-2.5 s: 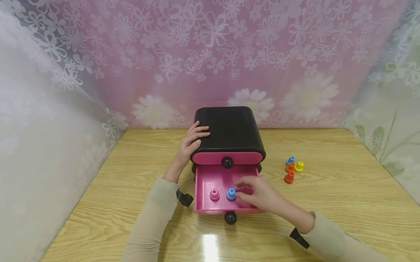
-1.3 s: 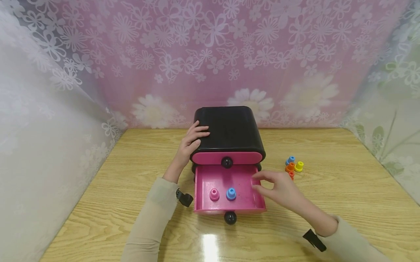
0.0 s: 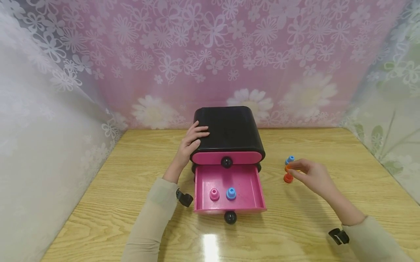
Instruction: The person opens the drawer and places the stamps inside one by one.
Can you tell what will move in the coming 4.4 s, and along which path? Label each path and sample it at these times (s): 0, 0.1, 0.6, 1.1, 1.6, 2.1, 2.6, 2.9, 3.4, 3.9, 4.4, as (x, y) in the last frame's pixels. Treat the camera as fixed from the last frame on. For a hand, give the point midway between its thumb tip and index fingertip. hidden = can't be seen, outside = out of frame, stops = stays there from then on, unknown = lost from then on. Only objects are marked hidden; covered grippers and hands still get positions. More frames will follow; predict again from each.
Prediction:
red stamp: (288, 178) (288, 178) (288, 178) (289, 177) (289, 177) (288, 169) (282, 172) (274, 177) (261, 182) (253, 184) (251, 188)
right hand: (292, 169) (293, 168) (296, 169) (293, 174) (294, 175) (294, 169) (289, 173) (281, 178) (267, 183) (259, 184) (257, 188)

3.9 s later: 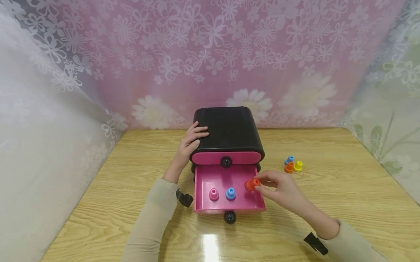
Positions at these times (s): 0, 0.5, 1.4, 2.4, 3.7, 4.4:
red stamp: (252, 184) (251, 187) (250, 192) (253, 194) (251, 189) (251, 189)
right hand: (259, 184) (256, 187) (252, 193) (254, 198) (239, 223) (237, 217)

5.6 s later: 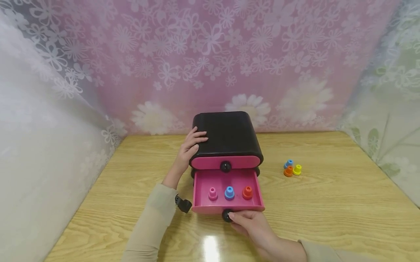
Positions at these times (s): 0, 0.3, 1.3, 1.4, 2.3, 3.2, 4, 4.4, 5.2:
pink drawer with black knob: (228, 192) (227, 191) (227, 187) (227, 187) (226, 180) (225, 174) stops
right hand: (232, 214) (231, 211) (232, 202) (232, 201) (231, 187) (230, 179) (236, 187) (231, 189) (229, 191)

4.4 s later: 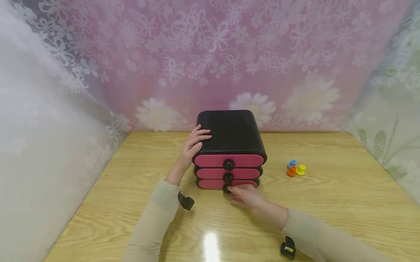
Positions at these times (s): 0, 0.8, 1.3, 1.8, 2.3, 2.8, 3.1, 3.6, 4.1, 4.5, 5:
pink drawer with black knob: (228, 185) (228, 185) (228, 189) (228, 193) (229, 197) stops
right hand: (233, 188) (232, 189) (231, 196) (233, 206) (233, 213) (233, 214) (232, 215) stops

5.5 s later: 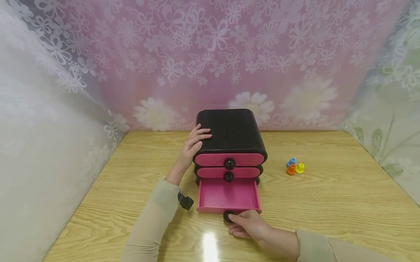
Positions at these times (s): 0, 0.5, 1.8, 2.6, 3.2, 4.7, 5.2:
right hand: (233, 220) (234, 222) (259, 192) (285, 171) (297, 164) (303, 165) (304, 165)

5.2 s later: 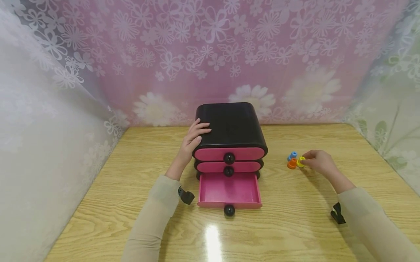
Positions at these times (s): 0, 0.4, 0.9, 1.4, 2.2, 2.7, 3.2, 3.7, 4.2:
yellow stamp: (301, 162) (302, 158) (298, 160) (285, 168) (249, 182) (225, 191) (211, 194) (209, 194) (208, 195)
right hand: (305, 159) (307, 156) (303, 158) (290, 167) (254, 182) (231, 191) (216, 194) (213, 193) (211, 195)

